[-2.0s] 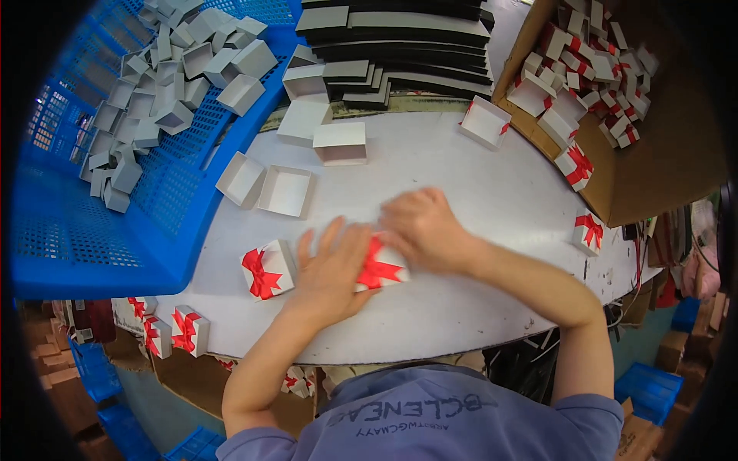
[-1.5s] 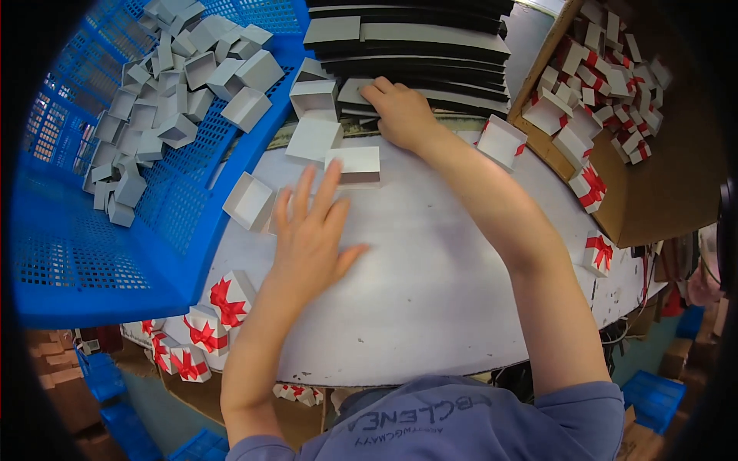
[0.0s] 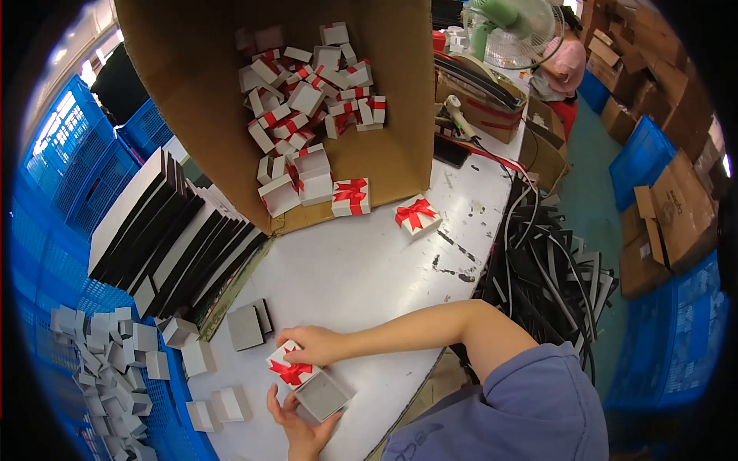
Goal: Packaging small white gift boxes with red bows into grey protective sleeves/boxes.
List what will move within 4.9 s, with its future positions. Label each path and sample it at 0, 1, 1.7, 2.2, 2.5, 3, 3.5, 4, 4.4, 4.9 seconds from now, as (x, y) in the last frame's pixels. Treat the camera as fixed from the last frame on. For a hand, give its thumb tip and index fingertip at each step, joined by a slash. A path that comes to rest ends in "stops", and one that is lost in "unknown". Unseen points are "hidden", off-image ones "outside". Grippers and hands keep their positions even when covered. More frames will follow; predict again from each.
white box base: (231, 405) (231, 405) (307, 394) (318, 408) hidden hidden hidden hidden hidden hidden
white box base: (202, 415) (202, 415) (202, 415) (202, 415) (202, 415) (202, 415) (275, 394) (305, 404) hidden hidden
white box lid with red bow: (293, 364) (300, 394) outside stops
white box lid with red bow: (351, 196) (351, 196) (351, 196) (336, 220) (327, 383) (266, 443) outside stops
white box lid with red bow: (416, 216) (416, 216) (416, 216) (416, 216) (416, 216) (416, 216) (416, 216) (406, 226) (335, 385) (208, 430)
grey foam pad: hidden (246, 326) (302, 387) (317, 411) hidden hidden hidden hidden hidden hidden
grey foam pad: hidden hidden hidden hidden hidden (263, 338) (280, 382) (304, 404) hidden hidden
left hand: (340, 416)/(269, 395) (348, 398)/(310, 367) (326, 401)/(284, 382) (336, 426)/(319, 404) (358, 400)/(294, 368) (294, 455)/(248, 446) (295, 404)/(247, 380) (324, 423)/(312, 402) (360, 394)/(320, 361) (252, 417)/(216, 385)
right hand: (287, 358)/(282, 347) (325, 372)/(311, 360) (331, 392)/(318, 392) (333, 246)/(331, 204) (352, 409)/(318, 378) (289, 351)/(260, 333) (310, 390)/(297, 394) (410, 240)/(417, 209) (376, 390)/(339, 386) (289, 329)/(265, 326)

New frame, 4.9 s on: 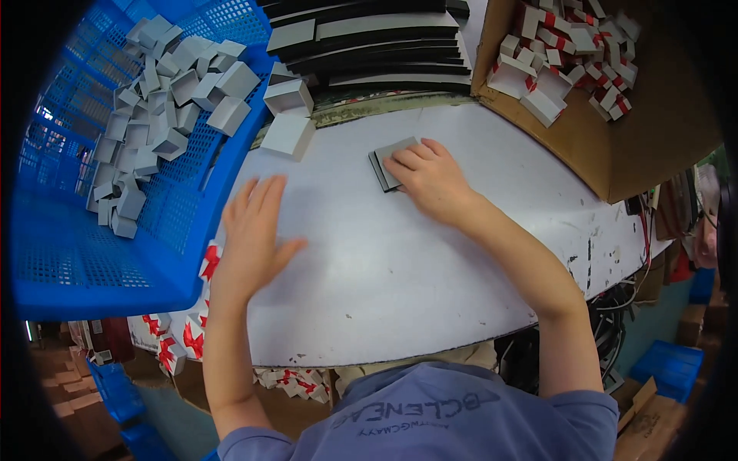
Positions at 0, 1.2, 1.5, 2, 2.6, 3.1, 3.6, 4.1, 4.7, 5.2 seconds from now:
white box base: (287, 136) (384, 260) hidden hidden hidden hidden hidden hidden hidden hidden
white box base: (288, 98) (288, 98) (288, 98) (288, 98) (406, 236) (391, 233) hidden hidden hidden hidden
white box lid with red bow: (544, 101) (410, 225) (403, 268) (248, 273) (248, 273) (248, 273) (248, 273) hidden hidden hidden
white box lid with red bow: (511, 77) (511, 77) (511, 77) (511, 77) (511, 77) (399, 200) (409, 233) (266, 213) hidden hidden
stack of grey foam pads: (393, 165) (393, 165) (393, 165) (399, 208) (410, 231) (392, 234) hidden hidden hidden hidden
grey foam pad: (397, 161) (387, 263) hidden hidden hidden hidden hidden hidden hidden hidden
stack of grey foam pads: hidden hidden hidden (280, 38) (280, 38) (280, 38) (280, 38) (280, 38) (300, 40) (342, 131)
blue plastic crate: (133, 173) (133, 173) (133, 173) (133, 173) (133, 173) (133, 173) (133, 173) (133, 173) (133, 173) (124, 199)
left hand: (289, 240)/(283, 180) (378, 287)/(372, 238) (396, 289)/(406, 231) (283, 154)/(271, 113) (402, 274)/(403, 213) (390, 268)/(360, 195) (402, 267)/(402, 200) (283, 243)/(248, 205) (197, 337)/(148, 343) (148, 301)/(141, 301)
right hand: (406, 186)/(388, 163) (443, 191)/(439, 182) (403, 251)/(404, 233) (427, 235)/(403, 209) (434, 251)/(416, 238) (427, 195)/(413, 174) (434, 268)/(418, 238) (336, 88)/(309, 45) (313, 57)/(317, 42) (376, 139)/(363, 124)

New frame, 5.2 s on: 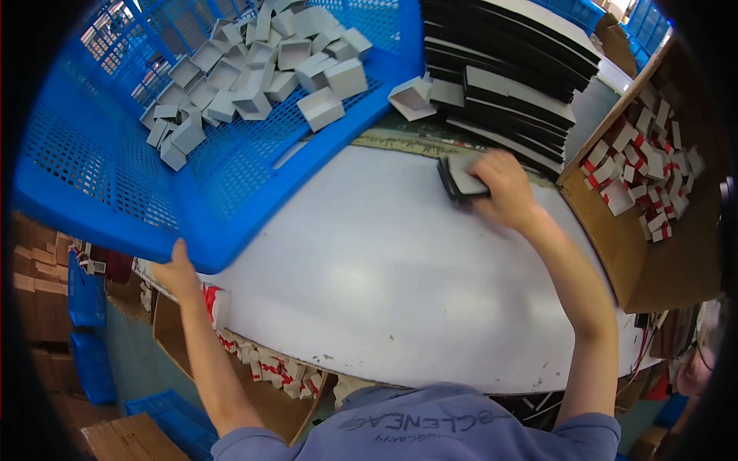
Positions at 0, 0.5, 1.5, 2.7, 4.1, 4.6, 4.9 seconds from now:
stack of grey foam pads: (464, 176) (481, 198) (493, 207) (466, 204) stops
blue plastic crate: (202, 127) (200, 161) (240, 71) stops
white box base: hidden hidden hidden (388, 274) (397, 354) (392, 357) (389, 359)
grey foam pad: hidden hidden hidden (458, 216) (403, 351) (399, 356) (397, 359)
left hand: (179, 239)/(171, 235) (188, 278)/(154, 287) (169, 98)/(173, 132) (275, 108)/(276, 102) (401, 380)/(421, 363) unknown
right hand: (478, 192)/(476, 175) (487, 216)/(494, 195) (501, 229)/(504, 204) (476, 232)/(471, 206) (640, 188)/(655, 190) (682, 170)/(670, 175) (651, 161)/(651, 169)

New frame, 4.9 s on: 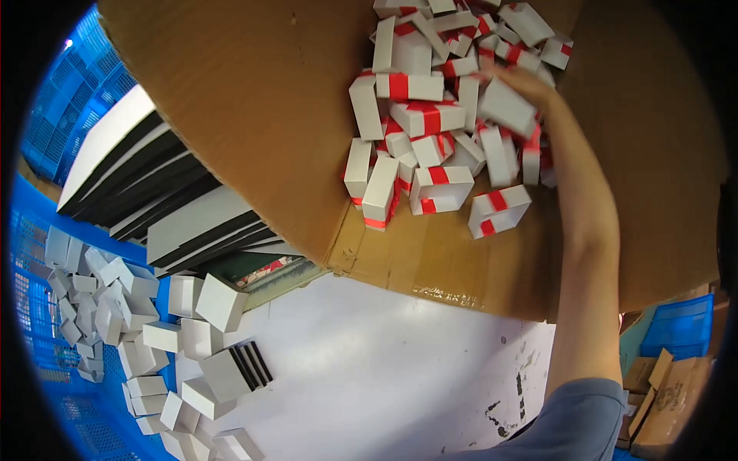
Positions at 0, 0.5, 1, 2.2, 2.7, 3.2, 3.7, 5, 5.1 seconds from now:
white box base: (237, 444) (237, 444) (237, 444) (237, 444) (237, 444) (237, 444) (237, 444) outside outside
white box lid with red bow: hidden hidden (362, 375) outside outside outside hidden hidden hidden
white box lid with red bow: hidden hidden hidden (266, 437) (266, 437) (269, 422) outside outside outside
grey foam pad: hidden hidden hidden (216, 399) (228, 451) outside hidden hidden hidden
grey foam pad: hidden hidden hidden hidden hidden (214, 433) (214, 433) outside outside
right hand: (482, 75)/(494, 79) (418, 138)/(413, 130) (375, 284)/(379, 250) (284, 460)/(262, 451) (267, 459)/(248, 457) (296, 453)/(274, 448) outside outside outside

